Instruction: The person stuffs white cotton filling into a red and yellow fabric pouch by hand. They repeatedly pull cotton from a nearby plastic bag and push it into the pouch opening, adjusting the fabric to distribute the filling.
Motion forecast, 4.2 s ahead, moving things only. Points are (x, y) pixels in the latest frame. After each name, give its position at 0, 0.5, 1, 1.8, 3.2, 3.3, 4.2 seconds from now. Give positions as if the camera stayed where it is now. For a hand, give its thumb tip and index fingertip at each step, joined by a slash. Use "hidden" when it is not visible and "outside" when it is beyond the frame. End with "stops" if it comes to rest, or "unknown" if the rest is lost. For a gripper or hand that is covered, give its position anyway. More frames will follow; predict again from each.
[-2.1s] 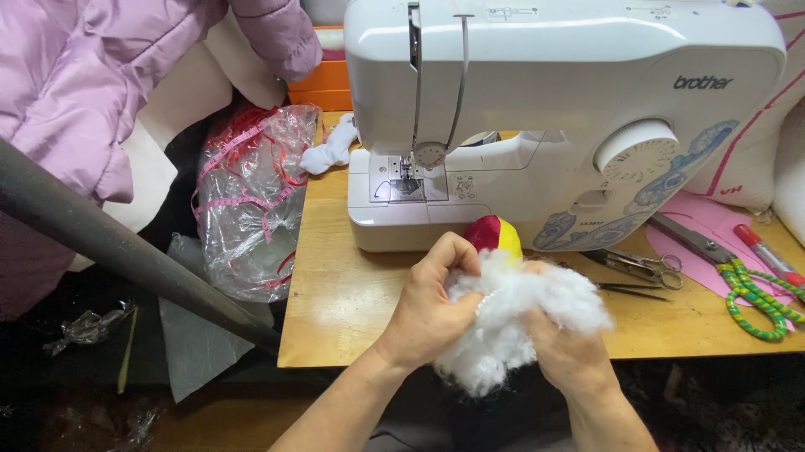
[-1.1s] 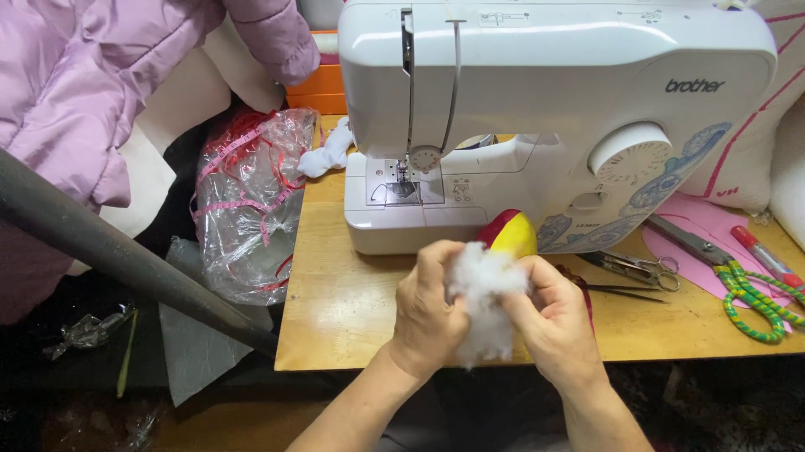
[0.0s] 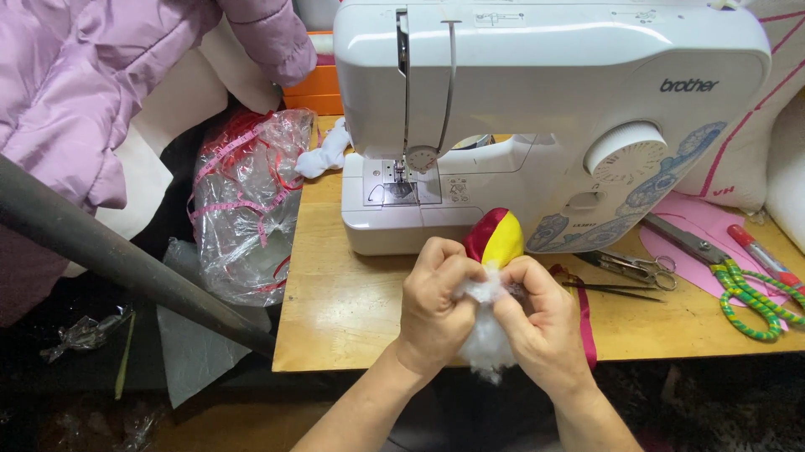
red and yellow fabric pouch: (496, 241) (498, 242) (499, 244) (505, 234) (507, 229) (505, 230) (508, 237)
wad of white cotton filling: (484, 321) (478, 345) (475, 341) (482, 326) (497, 324) (497, 329) (492, 320)
left hand: (477, 283)/(484, 278) (477, 293)/(475, 296) (480, 297)/(477, 263) (456, 351)/(473, 254) (454, 325)/(474, 299) (478, 348)/(488, 296) (485, 295)/(493, 267)
right hand: (497, 295)/(496, 295) (487, 286)/(494, 297) (494, 298)/(496, 301) (518, 277)/(520, 283) (510, 285)/(515, 286) (505, 285)/(513, 287) (495, 291)/(503, 294)

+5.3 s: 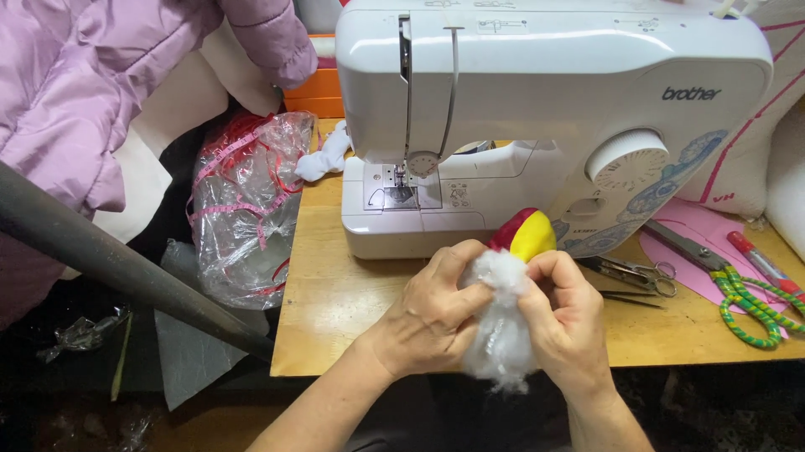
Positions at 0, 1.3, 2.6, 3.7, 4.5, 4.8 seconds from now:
red and yellow fabric pouch: (522, 239) (523, 231) (498, 234) (492, 240) (497, 244) (484, 247)
wad of white cotton filling: (501, 319) (505, 303) (492, 344) (469, 344) (468, 341) (454, 338)
left hand: (475, 310)/(490, 291) (484, 297)/(506, 285) (496, 304)/(476, 289) (489, 292)/(476, 279) (467, 318)/(471, 253) (473, 303)/(455, 282)
right hand: (519, 283)/(523, 287) (525, 287)/(524, 292) (516, 300)/(513, 298) (498, 304)/(509, 306) (492, 296)/(492, 297) (491, 309)/(492, 304)

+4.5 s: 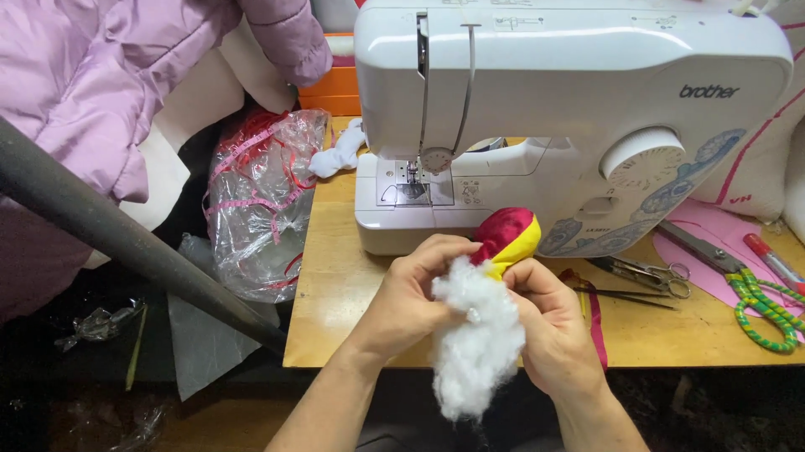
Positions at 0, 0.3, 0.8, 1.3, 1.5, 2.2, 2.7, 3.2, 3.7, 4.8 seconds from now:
wad of white cotton filling: (477, 336) (463, 333) (482, 335) (472, 322) (457, 327) (477, 305) (475, 302) (476, 328) (466, 323) (460, 315)
left hand: (476, 314)/(481, 250) (482, 299)/(465, 278) (478, 283)/(455, 274) (483, 288)/(493, 279) (476, 291)/(451, 280) (466, 291)/(469, 281) (439, 291)/(432, 241) (463, 303)/(474, 277) (456, 273)/(446, 270) (458, 282)/(455, 251)
right hand: (501, 293)/(502, 293) (501, 305)/(501, 300) (502, 295)/(503, 297) (500, 301)/(502, 305) (481, 315)/(485, 322) (496, 297)/(500, 301) (527, 275)/(529, 278) (502, 301)/(498, 299) (489, 296)/(492, 298) (488, 301)/(491, 309)

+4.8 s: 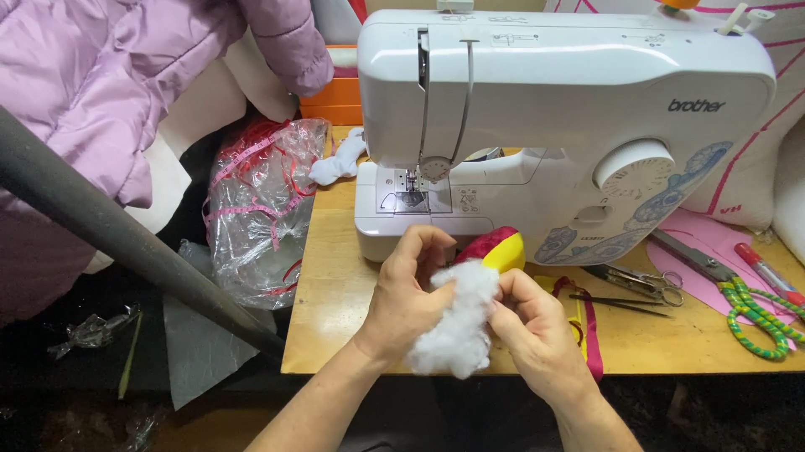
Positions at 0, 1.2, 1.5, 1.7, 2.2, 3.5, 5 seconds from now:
red and yellow fabric pouch: (494, 252) (519, 247) (509, 263) (506, 259) (501, 252) (510, 248) (460, 273)
wad of white cotton filling: (459, 319) (487, 314) (458, 322) (475, 336) (463, 284) (484, 288) (522, 297)
left hand: (457, 287)/(454, 256) (473, 297)/(486, 290) (449, 298)/(457, 295) (488, 335)/(475, 306) (482, 288)/(459, 273) (488, 286)/(478, 284) (466, 276)/(467, 251)
right hand: (487, 306)/(489, 313) (497, 298)/(501, 304) (468, 313)/(474, 322) (489, 303)/(493, 310) (492, 306)/(494, 311) (493, 297)/(497, 304) (499, 319)/(504, 286)

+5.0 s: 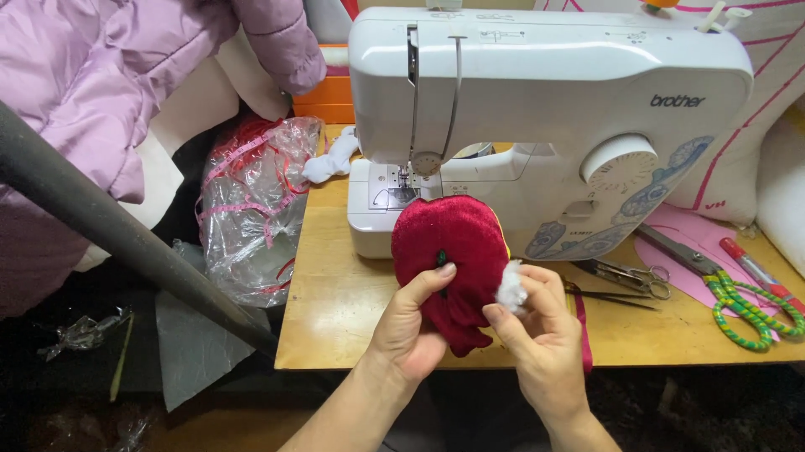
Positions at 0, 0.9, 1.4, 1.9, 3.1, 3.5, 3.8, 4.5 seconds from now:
red and yellow fabric pouch: (450, 266) (448, 267) (465, 281) (466, 272) (459, 268) (468, 271) (492, 278) (493, 271)
wad of white cotton filling: (511, 289) (490, 290) (507, 317) (509, 309) hidden hidden hidden hidden
left hand: (455, 268)/(457, 244) (451, 258)/(459, 247) (470, 261)/(474, 249) (473, 256)/(474, 247) (472, 254)/(471, 242) (477, 253)/(480, 244) (495, 266)/(497, 246) (498, 252)/(496, 237)
right hand: (488, 310)/(493, 279) (487, 302)/(481, 300) (477, 356)/(481, 359) (477, 332)/(476, 333) (490, 316)/(490, 320) (473, 335)/(464, 344) (455, 381)/(475, 381) (464, 367)/(475, 362)

